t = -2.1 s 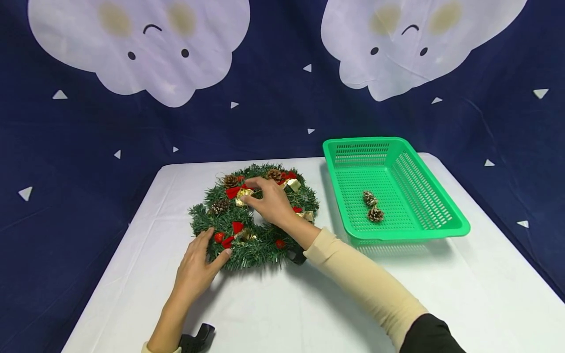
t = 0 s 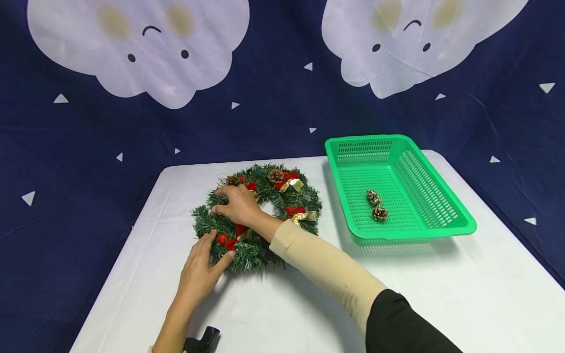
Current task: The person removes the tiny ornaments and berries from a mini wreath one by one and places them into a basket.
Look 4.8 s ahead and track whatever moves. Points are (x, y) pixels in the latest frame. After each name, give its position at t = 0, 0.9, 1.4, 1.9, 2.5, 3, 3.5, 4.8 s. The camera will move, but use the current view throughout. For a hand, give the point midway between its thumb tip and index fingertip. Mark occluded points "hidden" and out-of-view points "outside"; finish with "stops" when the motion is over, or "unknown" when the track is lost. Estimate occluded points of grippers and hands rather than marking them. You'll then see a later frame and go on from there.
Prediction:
white-tipped pine cone: hidden (223, 203) (225, 204) (225, 205) (225, 202) (224, 199) (222, 195) (240, 185)
right hand: (213, 200) (216, 204) (217, 205) (219, 207) (218, 203) (216, 200) (215, 196) (237, 186)

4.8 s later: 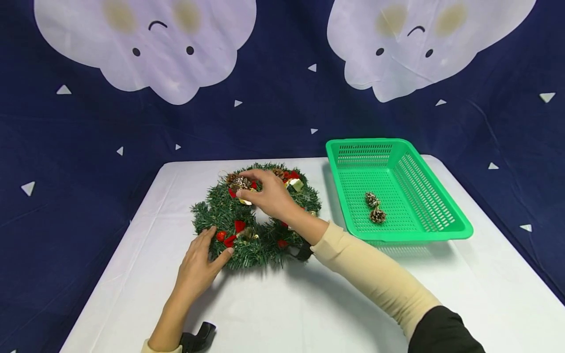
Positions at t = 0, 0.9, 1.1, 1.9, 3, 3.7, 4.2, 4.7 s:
white-tipped pine cone: (242, 182) (278, 174) (286, 173) (311, 172) (349, 174) (365, 179) (376, 184) (381, 191)
right hand: (238, 184) (274, 174) (282, 173) (310, 170) (349, 172) (365, 177) (376, 182) (381, 189)

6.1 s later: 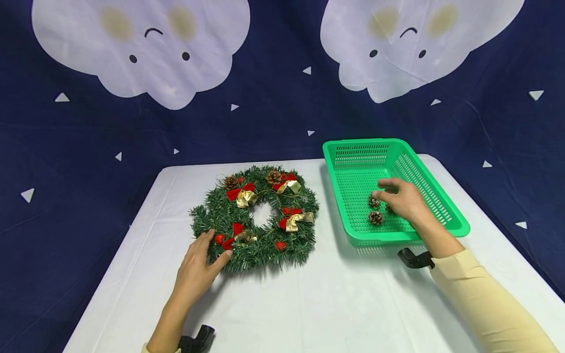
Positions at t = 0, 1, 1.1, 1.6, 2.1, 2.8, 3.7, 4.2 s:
right hand: (376, 188) (325, 173) (321, 172) (301, 169) (285, 168) (276, 165) (277, 160) (273, 163)

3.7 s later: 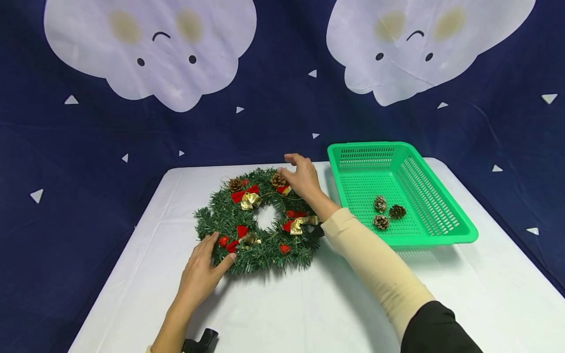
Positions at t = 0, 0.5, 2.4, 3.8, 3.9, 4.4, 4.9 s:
brown pine cone: (278, 179) (278, 179) (279, 177) (277, 171) (276, 170) (275, 166) (281, 170)
right hand: (282, 162) (277, 165) (276, 175) (273, 168) (274, 167) (274, 164) (279, 165)

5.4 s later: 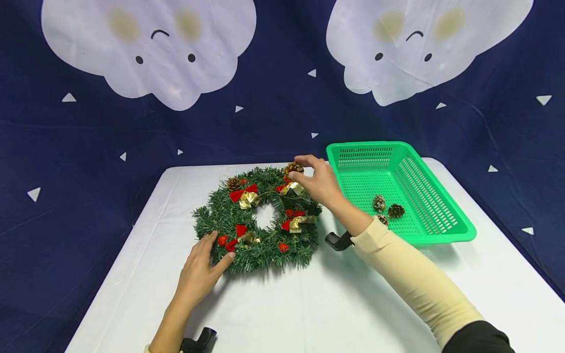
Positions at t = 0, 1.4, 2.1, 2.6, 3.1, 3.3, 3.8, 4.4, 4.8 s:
brown pine cone: (294, 171) (340, 178) (365, 182) (377, 184) (381, 187) (381, 188) (376, 199) (364, 216) (364, 216)
right hand: (293, 166) (340, 174) (367, 177) (379, 178) (383, 181) (382, 183) (376, 193) stops

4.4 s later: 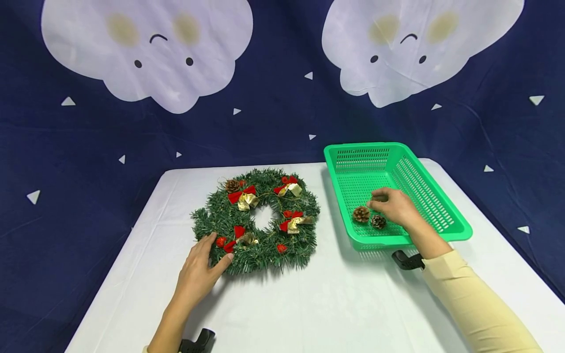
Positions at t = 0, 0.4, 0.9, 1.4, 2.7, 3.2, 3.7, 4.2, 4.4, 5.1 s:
right hand: (371, 198) (371, 194) (364, 186) (351, 181) (298, 173) (280, 169) (267, 169) (257, 170) (253, 170) (242, 170)

